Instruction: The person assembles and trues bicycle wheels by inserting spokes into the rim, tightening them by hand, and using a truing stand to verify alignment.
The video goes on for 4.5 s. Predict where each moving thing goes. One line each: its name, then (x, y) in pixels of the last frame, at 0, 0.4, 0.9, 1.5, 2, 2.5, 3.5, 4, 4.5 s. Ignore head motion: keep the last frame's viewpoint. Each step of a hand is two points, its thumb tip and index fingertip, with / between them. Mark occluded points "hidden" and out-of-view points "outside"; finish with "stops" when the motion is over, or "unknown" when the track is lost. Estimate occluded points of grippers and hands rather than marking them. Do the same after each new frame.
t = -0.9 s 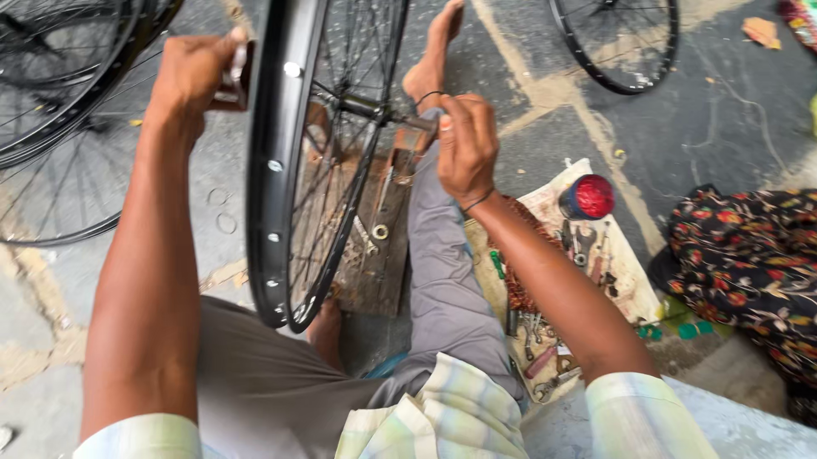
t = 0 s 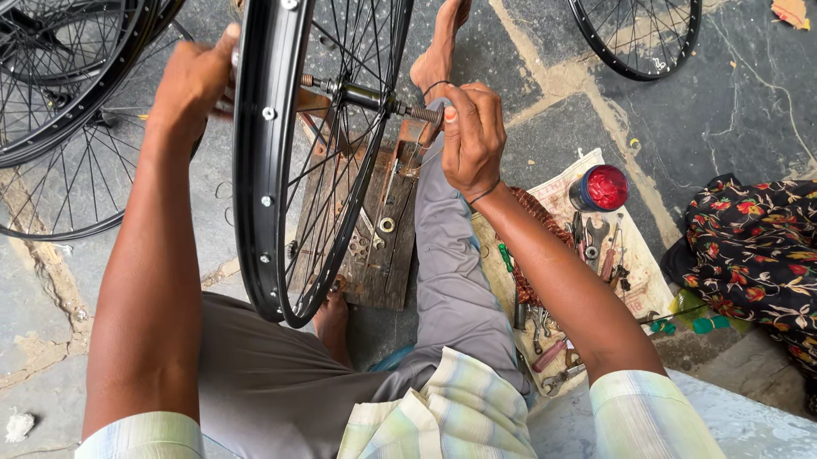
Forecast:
black spoked bicycle wheel: (352, 96) (353, 94) (349, 92) (360, 96) (362, 97) (350, 101) (341, 99) (337, 89) (337, 86)
rusty truing stand screw knob: hidden hidden (437, 117) (469, 130) (467, 130) (458, 127) (451, 119) (450, 116) (450, 113)
left hand: (231, 24)/(250, 73) (220, 15)/(242, 89) (305, 87)/(314, 98) (348, 117)/(345, 102) (347, 119)/(330, 101) (341, 121)/(327, 107) (327, 112)/(321, 105) (334, 108)/(315, 114) (328, 103)/(323, 108)
right hand: (453, 110)/(451, 89) (451, 109)/(450, 87) (442, 110)/(440, 89) (488, 82)/(469, 91) (487, 87)/(459, 115) (475, 109)/(466, 95) (473, 105)/(465, 84) (475, 101)/(473, 82) (478, 96)/(473, 72)

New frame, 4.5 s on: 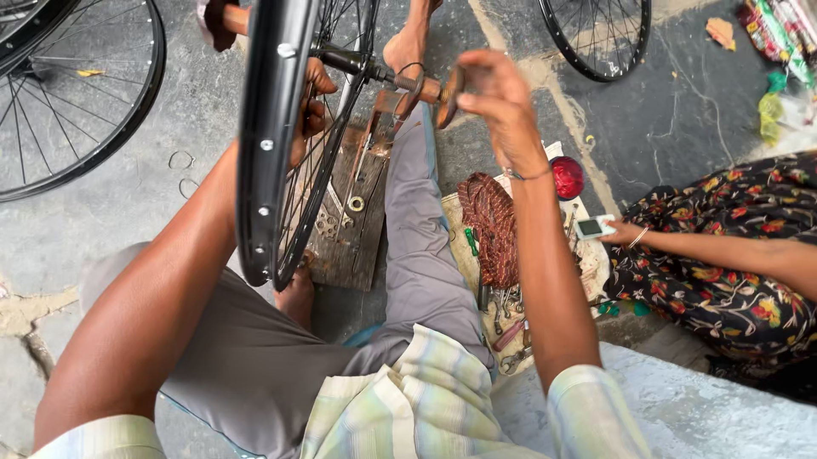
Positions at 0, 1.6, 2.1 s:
black spoked bicycle wheel: (336, 59) outside outside
left hand: (324, 76)/(318, 81) (268, 32)/(273, 43) (261, 66)/(265, 66)
right hand: (478, 83)/(472, 60) outside (482, 19)/(482, 23)

